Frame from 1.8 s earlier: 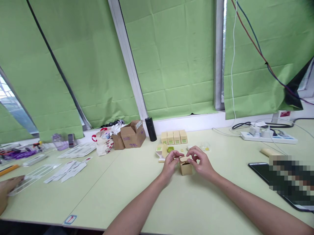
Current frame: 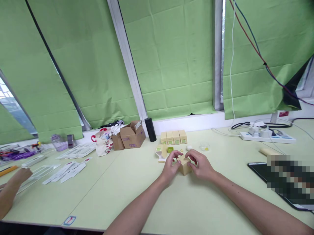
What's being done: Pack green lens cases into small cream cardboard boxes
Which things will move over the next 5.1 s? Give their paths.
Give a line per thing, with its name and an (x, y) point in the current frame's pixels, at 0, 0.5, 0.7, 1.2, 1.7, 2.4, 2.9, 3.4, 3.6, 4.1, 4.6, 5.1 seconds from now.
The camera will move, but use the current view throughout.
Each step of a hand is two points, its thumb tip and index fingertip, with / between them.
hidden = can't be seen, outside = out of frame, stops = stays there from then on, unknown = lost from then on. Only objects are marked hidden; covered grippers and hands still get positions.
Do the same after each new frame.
small cream cardboard box: (185, 166) (184, 163) (185, 161) (185, 160) (185, 159) (190, 137) (190, 136) stops
small pale yellow loop: hidden hidden hidden hidden hidden (181, 150) (181, 150) (181, 150) (181, 150) (181, 150) (185, 154) (189, 158)
left hand: (181, 162)/(182, 155) (177, 164)/(178, 154) (176, 164)/(177, 154) (174, 160)/(175, 156) (172, 161)/(175, 158) (173, 162)/(177, 157) (175, 162)/(178, 158) (177, 165)/(181, 161) (177, 167)/(182, 163) (177, 166)/(182, 164) (177, 165)/(182, 165) (172, 159)/(176, 156)
right hand: (191, 163)/(187, 160) (191, 165)/(185, 154) (193, 158)/(189, 149) (197, 166)/(190, 156) (189, 160)/(186, 151) (195, 138)/(194, 132) (194, 140)/(191, 137) unknown

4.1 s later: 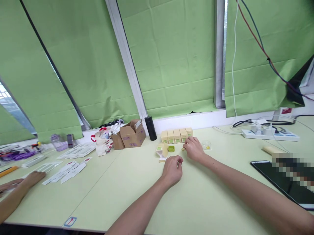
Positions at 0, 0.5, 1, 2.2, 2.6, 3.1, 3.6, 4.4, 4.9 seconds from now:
green lens case shell: (171, 149) (171, 149) (171, 149) (183, 156) (185, 158) (186, 156) stops
small pale yellow loop: (183, 149) (187, 153) (191, 157) stops
left hand: (178, 165)/(183, 164) (179, 165)/(184, 164) (174, 158)/(177, 155) (182, 162)/(183, 150) (184, 163)/(182, 152) (183, 162)/(182, 152) (182, 160)/(182, 152) (182, 156)/(182, 153) (181, 159)/(182, 151)
right hand: (187, 148)/(184, 149) (185, 149)/(183, 150) (195, 159)/(192, 158) (191, 161)/(189, 152) (191, 162)/(187, 154) (192, 160)/(189, 152) stops

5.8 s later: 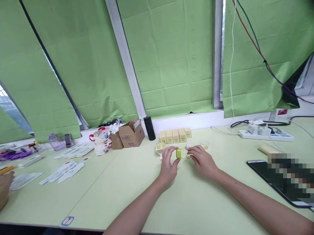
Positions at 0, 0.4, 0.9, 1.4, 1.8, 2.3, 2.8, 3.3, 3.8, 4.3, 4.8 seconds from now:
green lens case shell: (179, 153) (177, 152) (177, 152) (181, 154) (182, 156) stops
small pale yellow loop: (188, 157) (187, 157) (188, 155) (185, 154) (185, 156) hidden hidden hidden hidden (180, 159) (180, 159)
left hand: (177, 159)/(178, 149) (178, 158)/(174, 148) (179, 157)/(174, 148) (182, 160)/(178, 150) (183, 161)/(181, 151) (185, 164)/(184, 153) (185, 165)/(185, 154) (184, 163)/(184, 152) (185, 162)/(181, 150) (181, 158)/(181, 161) (181, 158)/(181, 160)
right hand: (192, 155)/(187, 156) (195, 161)/(187, 162) (192, 155)/(187, 157) (189, 156)/(185, 155) (190, 157)/(185, 156) (190, 157)/(185, 158) (190, 158)/(186, 160) (189, 159)/(184, 159) (188, 161)/(183, 150) (189, 161)/(183, 153) (188, 161)/(183, 153)

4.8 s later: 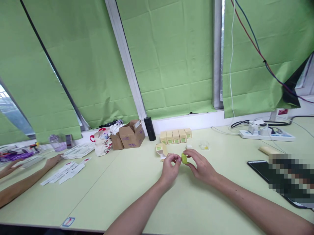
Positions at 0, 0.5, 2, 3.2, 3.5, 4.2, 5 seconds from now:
green lens case shell: (184, 158) (184, 158) (184, 157) (183, 156) (185, 153) (185, 156) (178, 154)
small pale yellow loop: (180, 159) (180, 159) hidden hidden (183, 158) (185, 162) (174, 155)
left hand: (181, 158)/(181, 161) (181, 157)/(180, 160) (181, 162)/(182, 152) (181, 161)/(181, 152) (178, 161)/(179, 151) (181, 163)/(183, 152) (179, 160)/(176, 150)
right hand: (189, 162)/(183, 154) (189, 162)/(183, 154) (189, 161)/(182, 157) (190, 160)/(182, 158) (189, 157)/(186, 154) (188, 154)/(189, 157) (193, 156)/(189, 152)

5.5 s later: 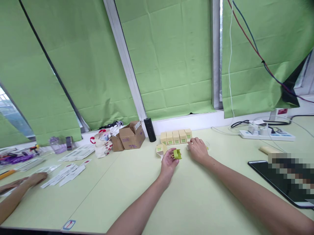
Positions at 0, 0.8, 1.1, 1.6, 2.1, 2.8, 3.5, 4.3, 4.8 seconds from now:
green lens case shell: (177, 154) (178, 154) (178, 154) (178, 154) (178, 155) (182, 157) (182, 158) (179, 155) (180, 156)
white plastic case insert: (188, 147) (191, 147) (190, 150) (189, 153) (187, 154) (187, 156) (186, 158) stops
left hand: (181, 160)/(175, 149) (181, 159)/(175, 150) (180, 159)/(175, 150) (180, 159)/(176, 150) (180, 160)/(177, 150) (182, 164)/(180, 153) (184, 164)/(182, 153) (183, 160)/(180, 150) (185, 160)/(183, 150)
right hand: (193, 149)/(189, 146) (191, 147)/(188, 149) (189, 152)/(190, 148) (187, 158)/(188, 151) (187, 155)/(186, 151) (185, 156)/(184, 155) (185, 156)/(182, 152) (183, 160)/(184, 156) (187, 162)/(181, 154)

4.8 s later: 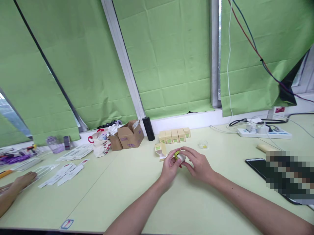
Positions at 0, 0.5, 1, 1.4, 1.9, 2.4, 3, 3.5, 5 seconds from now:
small pale yellow loop: hidden hidden hidden hidden hidden hidden (178, 161) (179, 158) (170, 153)
white plastic case insert: (181, 157) (182, 158) (181, 158) (180, 158) (180, 158) (180, 157) (181, 154) (183, 150) hidden
left hand: (182, 158)/(181, 149) (180, 157)/(180, 148) (180, 159)/(179, 149) (180, 156)/(179, 148) (183, 160)/(179, 148) (183, 159)/(179, 148) (178, 158)/(174, 148) (175, 160)/(177, 150) (176, 154)/(174, 150)
right hand: (184, 161)/(178, 153) (183, 159)/(177, 154) (183, 160)/(177, 154) (183, 160)/(177, 154) (184, 160)/(177, 154) (184, 161)/(178, 151) (183, 159)/(182, 149) (183, 154)/(183, 149) (207, 147)/(208, 137)

